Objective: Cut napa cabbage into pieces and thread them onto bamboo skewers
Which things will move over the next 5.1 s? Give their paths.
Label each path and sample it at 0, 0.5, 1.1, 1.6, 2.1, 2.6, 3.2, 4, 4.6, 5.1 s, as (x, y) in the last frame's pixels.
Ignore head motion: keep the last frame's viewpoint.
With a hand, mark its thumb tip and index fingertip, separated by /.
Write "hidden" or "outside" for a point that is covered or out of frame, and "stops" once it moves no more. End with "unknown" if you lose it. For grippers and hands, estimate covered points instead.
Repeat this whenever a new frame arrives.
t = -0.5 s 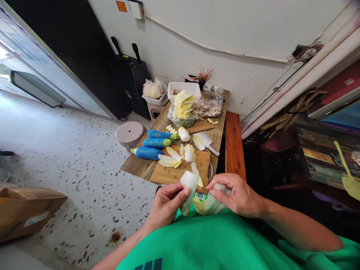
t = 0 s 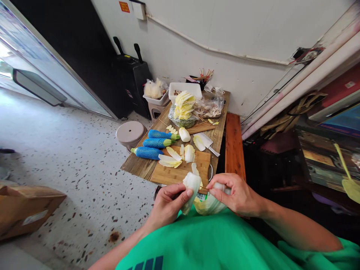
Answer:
bamboo skewer with napa cabbage leaves: (213, 202) (211, 201) (212, 203) (211, 202) (211, 200) (213, 200) (212, 201) (208, 199) stops
broad white napa cabbage leaf: (190, 190) (187, 189) (190, 190) (193, 192) (187, 189) (190, 189) (192, 191) (176, 190) (186, 180) (186, 184)
left hand: (194, 194)/(197, 193) (190, 189)/(193, 190) (194, 194)/(196, 194) (196, 197)/(201, 197) (189, 187)/(193, 188) (193, 189)/(195, 188) (196, 193)/(199, 194) (182, 176)/(177, 181) (188, 175)/(192, 182) (188, 176)/(195, 184)
right hand: (211, 192)/(208, 193) (210, 192)/(208, 193) (209, 192)/(207, 193) (207, 194)/(205, 195) (208, 190)/(206, 192) (209, 188)/(207, 190) (207, 190)/(204, 191) (205, 187)/(203, 189) stops

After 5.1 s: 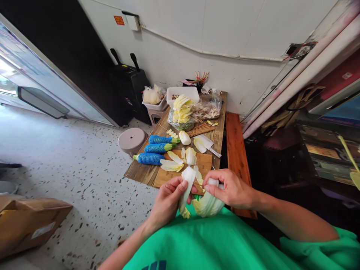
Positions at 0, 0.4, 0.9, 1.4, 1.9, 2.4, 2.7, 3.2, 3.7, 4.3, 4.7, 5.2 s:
bamboo skewer with napa cabbage leaves: (209, 201) (210, 203) (210, 203) (209, 202) (210, 203) (212, 205) (214, 208) (214, 209) (210, 206) (214, 205) stops
broad white napa cabbage leaf: (186, 189) (189, 188) (189, 188) (194, 190) (193, 192) (193, 192) (194, 194) (197, 196) (193, 196) (190, 195) (191, 194) (192, 191)
left hand: (188, 182)/(195, 189) (191, 186)/(198, 190) (191, 185)/(199, 190) (197, 190)/(202, 194) (196, 190)/(203, 192) (195, 191)/(202, 193) (198, 195)/(203, 197) (201, 197)/(206, 199) (196, 191)/(202, 192) (193, 191)/(197, 191) (194, 190)/(198, 190) (195, 189)/(199, 184)
right hand: (206, 188)/(204, 191) (206, 189)/(205, 192) (206, 188)/(204, 191) (205, 189)/(204, 193) (207, 191)/(203, 196) (210, 193)/(202, 195) (209, 193)/(203, 198) (207, 196)/(206, 197) (206, 192)/(202, 194) (211, 192)/(201, 190) (212, 189)/(203, 187) (211, 187)/(203, 185)

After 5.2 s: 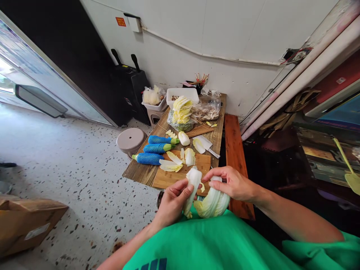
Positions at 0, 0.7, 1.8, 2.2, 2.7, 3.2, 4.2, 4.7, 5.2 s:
bamboo skewer with napa cabbage leaves: (214, 200) (213, 199) (208, 198) (208, 199) (205, 202) (200, 186) (240, 153) (235, 162) (226, 170)
broad white napa cabbage leaf: (191, 189) (190, 188) (189, 188) (189, 190) (189, 194) (184, 187) hidden hidden hidden
narrow yellow-tipped napa cabbage leaf: (201, 184) (201, 184) (201, 184) (201, 184) (201, 184) (201, 184) (201, 184) (213, 169) (198, 157)
left hand: (194, 187)/(198, 182) (192, 186)/(197, 182) (193, 185)/(196, 186) (192, 187)/(197, 189) (193, 190)/(198, 194) (186, 182)/(191, 182) (196, 177)/(192, 182) (199, 168)/(198, 168) (182, 159)/(179, 156)
right hand: (210, 185)/(203, 184) (209, 184)/(202, 183) (203, 185)/(201, 185) (203, 187)/(202, 187) (201, 188)/(201, 189) (209, 192)/(203, 181) (253, 168)/(247, 168) (248, 173)/(246, 181) (235, 174)/(233, 179)

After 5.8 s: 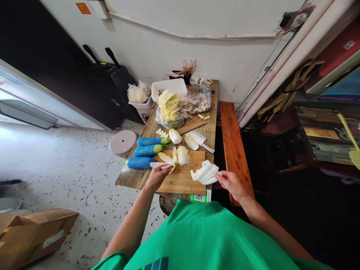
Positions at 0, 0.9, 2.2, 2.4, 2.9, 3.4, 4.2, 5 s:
bamboo skewer with napa cabbage leaves: (205, 173) (182, 180) (172, 199) (173, 200) (175, 204) (175, 207) (169, 202) (162, 157)
narrow yellow-tipped napa cabbage leaf: (162, 166) (147, 186) (126, 213) (127, 211) (125, 219) (128, 222) (125, 220) (146, 155)
left hand: (172, 168)/(170, 165) (158, 171)/(162, 161) (155, 186)/(159, 178) (156, 186)/(160, 178) (156, 189)/(162, 181) (161, 191)/(166, 183) (160, 188)/(165, 181) (156, 169)/(158, 163)
right hand: (215, 175)/(217, 182) (191, 181)/(199, 184) (180, 194)/(193, 197) (181, 194)/(194, 198) (183, 197)/(196, 201) (184, 199)/(197, 204) (182, 207)/(188, 207) (159, 184)/(157, 192)

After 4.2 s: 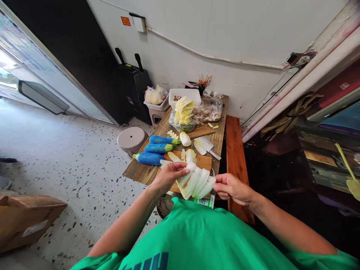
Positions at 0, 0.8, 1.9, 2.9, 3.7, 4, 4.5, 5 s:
bamboo skewer with napa cabbage leaves: (198, 183) (186, 149) (185, 154) (182, 158) (180, 159) (180, 159) (183, 159) (174, 164)
narrow yellow-tipped napa cabbage leaf: (186, 178) (183, 140) (183, 143) (178, 144) (176, 144) (177, 144) (179, 146) hidden
left hand: (190, 170)/(191, 167) (182, 158)/(182, 154) (178, 151)/(175, 159) (174, 152)/(172, 160) (168, 150)/(167, 151) (169, 151)/(169, 151) (173, 155)/(172, 155) (148, 151)/(150, 147)
right hand: (212, 187)/(213, 190) (181, 172)/(178, 179) (180, 172)/(179, 182) (181, 174)/(179, 185) (180, 175)/(179, 187) (180, 175)/(179, 186) (181, 175)/(180, 186) (188, 172)/(185, 179)

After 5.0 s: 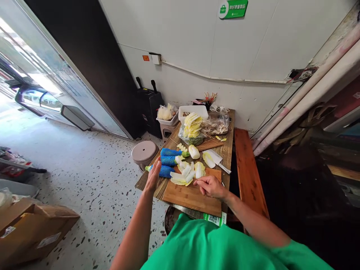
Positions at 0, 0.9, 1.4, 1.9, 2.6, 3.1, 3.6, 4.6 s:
bamboo skewer with napa cabbage leaves: (184, 174) (177, 155) (187, 114) (193, 118) stops
right hand: (198, 182)/(196, 189) (199, 162)/(196, 165) (193, 112)/(194, 112) (205, 115)/(207, 116) (201, 177)/(203, 165) (207, 175)/(204, 171) (204, 171)/(206, 169) (219, 159)/(220, 158)

